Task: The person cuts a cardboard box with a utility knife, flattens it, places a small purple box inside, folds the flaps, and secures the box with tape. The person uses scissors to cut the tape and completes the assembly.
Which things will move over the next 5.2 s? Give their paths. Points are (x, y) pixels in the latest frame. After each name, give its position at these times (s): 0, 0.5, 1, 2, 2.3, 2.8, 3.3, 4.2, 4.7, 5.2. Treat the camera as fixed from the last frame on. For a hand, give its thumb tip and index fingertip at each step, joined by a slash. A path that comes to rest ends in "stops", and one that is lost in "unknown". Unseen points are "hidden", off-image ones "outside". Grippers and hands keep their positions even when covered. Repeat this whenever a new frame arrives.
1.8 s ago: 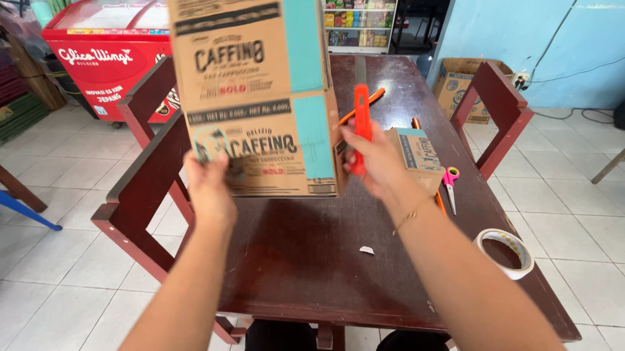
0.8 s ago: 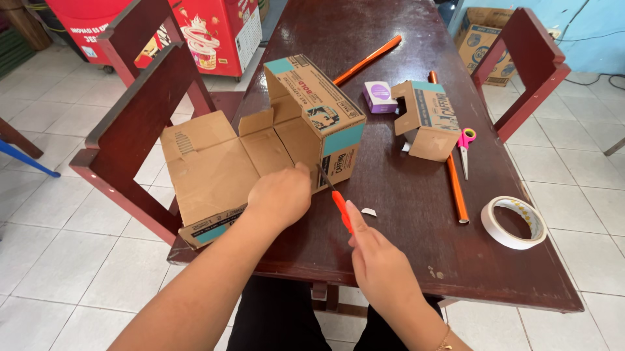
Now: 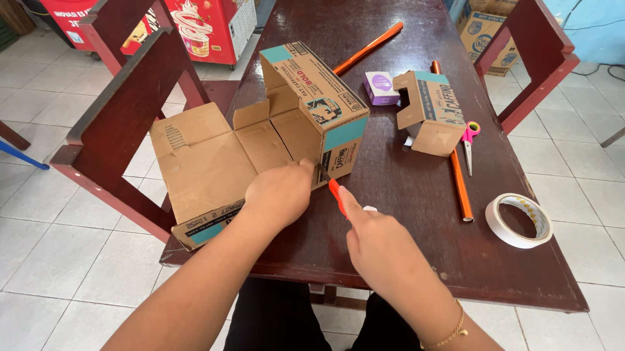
large Caffino cardboard box: (312, 111) (311, 108) (313, 112) (316, 110) (320, 109) (335, 90) (352, 105) (355, 107) (339, 92) (353, 81)
flat cardboard piece with flaps: (215, 168) (214, 164) (216, 168) (225, 165) (227, 164) (214, 163) (241, 154) (183, 151) (171, 158) (199, 165)
orange utility knife: (335, 190) (323, 188) (332, 203) (345, 220) (356, 213) (399, 168) (389, 149) (378, 148) (363, 131) (364, 132)
left hand: (298, 181)/(300, 175) (299, 184)/(298, 177) (294, 187)/(297, 178) (298, 187)/(300, 174) (304, 184)/(302, 173) (314, 109)/(295, 81) (328, 92)/(319, 60) (336, 108)/(328, 79) (330, 105)/(327, 83) (341, 108)/(346, 86)
right hand: (354, 230)/(346, 188) (340, 232)/(332, 189) (360, 254)/(345, 204) (367, 264)/(356, 216) (377, 255)/(369, 209) (420, 229)/(424, 171) (409, 203)/(408, 141) (406, 194)/(390, 124) (384, 169)/(375, 112) (378, 156)/(368, 105)

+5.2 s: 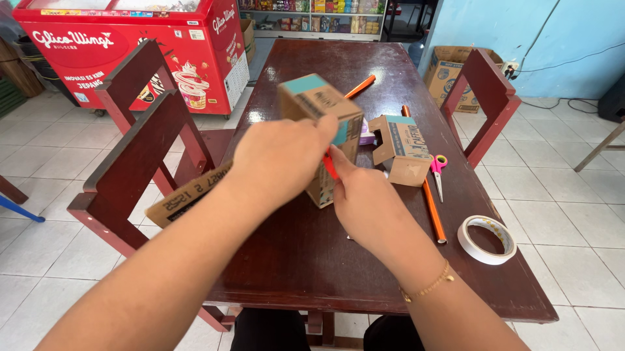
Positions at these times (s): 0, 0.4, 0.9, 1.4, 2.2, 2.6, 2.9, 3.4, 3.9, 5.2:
large Caffino cardboard box: (322, 127) (358, 125) (358, 125) (358, 125) (358, 125) (358, 125) (358, 125) (358, 125) (358, 125) (402, 52)
flat cardboard piece with flaps: (195, 193) (204, 176) (264, 196) (266, 186) (266, 186) (266, 186) (266, 186) (266, 186) (266, 186) (266, 180)
orange utility knife: (330, 166) (400, 161) (416, 173) (345, 204) (311, 197) (308, 199) (314, 200) (334, 195) (416, 153) (376, 135)
left hand: (310, 148)/(313, 131) (282, 152)/(286, 140) (343, 255)/(344, 243) (338, 219)/(332, 213) (296, 186)/(315, 197) (299, 190)/(310, 202) (305, 193)/(315, 199) (326, 209)/(342, 195) (328, 216)/(332, 203) (339, 238)/(337, 210)
right hand: (342, 184)/(332, 145) (401, 188)/(419, 148) (411, 186)/(407, 191) (353, 200)/(346, 204) (316, 236)/(318, 233) (311, 254)/(313, 235) (313, 251)/(316, 235) (325, 235)/(321, 227) (405, 172)/(397, 172) (426, 87)/(433, 81)

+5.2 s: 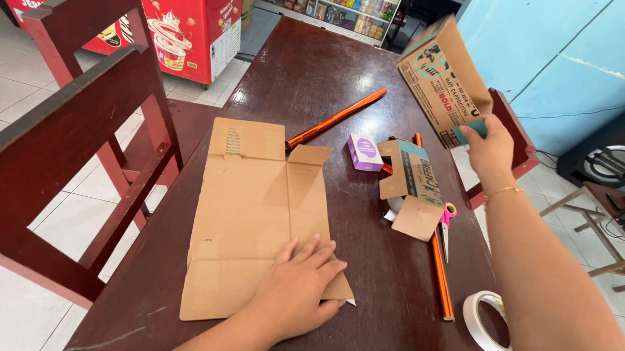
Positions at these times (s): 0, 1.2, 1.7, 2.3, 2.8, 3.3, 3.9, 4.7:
large Caffino cardboard box: (444, 83) (400, 113) stops
flat cardboard piece with flaps: (259, 214) (304, 211) (310, 233) (311, 223) (313, 222) (319, 222) stops
small purple and white box: (364, 152) (364, 152) (364, 152) (364, 152) (364, 152) (364, 152) (362, 122) (316, 248)
left hand: (338, 304)/(339, 264) (363, 309)/(372, 282) (324, 254)/(317, 206) (323, 245)/(311, 201) (326, 247)/(312, 200) (331, 247)/(315, 200) (328, 245)/(315, 197) (265, 169)/(286, 180)
right hand: (462, 130)/(470, 125) (377, 154)/(373, 145) (394, 178)/(401, 162) (347, 325)/(346, 293) (418, 306)/(418, 294) (392, 158)/(394, 145) (361, 128)/(383, 117) (332, 277)/(310, 241)

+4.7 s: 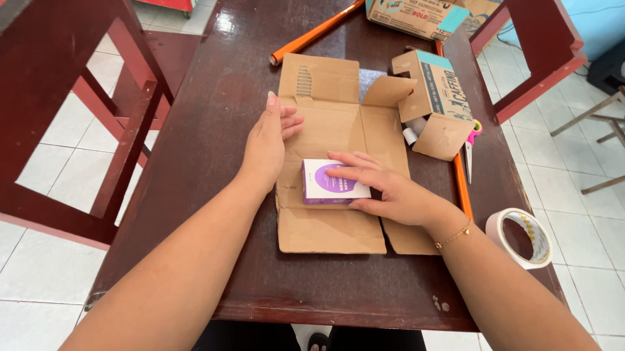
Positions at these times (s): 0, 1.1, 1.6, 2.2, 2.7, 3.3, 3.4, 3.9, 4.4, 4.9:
small purple and white box: (335, 180) (337, 189) (337, 182) (337, 182) (337, 176) (340, 192) (339, 190) (337, 182) stops
left hand: (268, 99)/(292, 110) (297, 225)/(302, 214) (307, 210)/(291, 199) (316, 196)/(311, 184) (324, 194)/(302, 186) (323, 235)/(320, 196) (324, 224)/(319, 199) (318, 194)/(304, 201) (318, 195)/(316, 169) (318, 194)/(318, 182)
right hand: (355, 209)/(328, 174) (368, 238)/(350, 191) (369, 211)/(358, 195) (368, 200)/(361, 192) (366, 195)/(359, 195) (362, 222)/(354, 185) (363, 216)/(354, 185) (362, 198)/(355, 183) (357, 198)/(358, 173) (356, 196)/(357, 176)

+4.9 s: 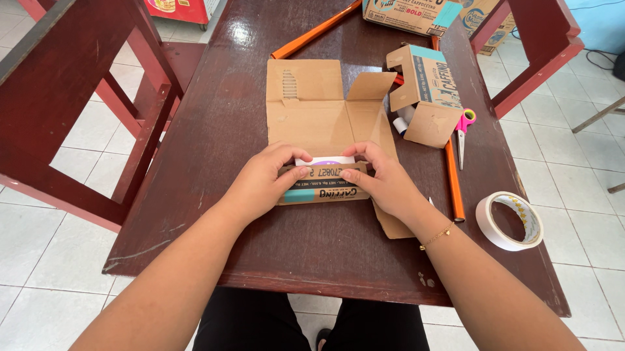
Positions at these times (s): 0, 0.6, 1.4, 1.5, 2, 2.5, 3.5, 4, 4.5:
flat cardboard piece with flaps: (328, 135) (328, 133) (327, 132) (326, 132) (328, 135) (332, 135) (337, 133) (329, 121) (329, 113)
small purple and white box: (324, 162) (349, 161) (342, 160) (341, 160) (342, 160) (345, 158) (352, 161) (347, 153) (333, 150)
left hand: (306, 171)/(307, 161) (356, 212)/(333, 150) (354, 205)/(329, 154) (353, 205)/(328, 154) (355, 205)/(328, 157) (353, 203)/(333, 149) (352, 205)/(342, 156) (348, 199)/(338, 148) (314, 143)/(317, 115)
right hand: (343, 175)/(346, 157) (346, 173)/(346, 155) (363, 166)/(355, 162) (362, 166)/(353, 164) (389, 149)/(383, 147) (382, 160)/(380, 156) (374, 168)/(370, 151) (379, 160)/(375, 149) (357, 193)/(358, 150)

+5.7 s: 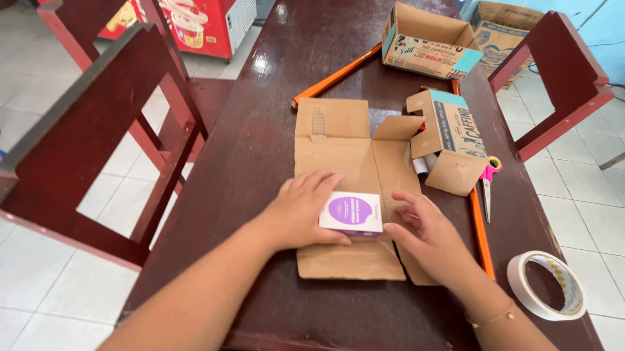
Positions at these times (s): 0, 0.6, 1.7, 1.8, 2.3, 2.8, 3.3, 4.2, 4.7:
flat cardboard piece with flaps: (352, 185) (352, 185) (352, 185) (366, 195) (365, 202) (351, 205) stops
small purple and white box: (352, 213) (358, 206) (354, 179) (355, 181) (354, 191) stops
small Caffino cardboard box section: (447, 138) (447, 138) (447, 138) (447, 138) (444, 142) (416, 141) (418, 139) (428, 129) (428, 129)
left hand: (345, 244)/(338, 174) (344, 232)/(360, 181) (344, 203)/(351, 161) (345, 205)/(352, 164) (343, 215)/(355, 174) (347, 215)/(357, 174) stops
right hand: (388, 228)/(393, 195) (410, 218)/(409, 200) (418, 223)/(425, 205) (422, 227)/(428, 209) (419, 222)/(427, 185) (391, 234)/(393, 187) (399, 222)/(397, 185) (438, 175)/(430, 155) (417, 178)/(419, 166)

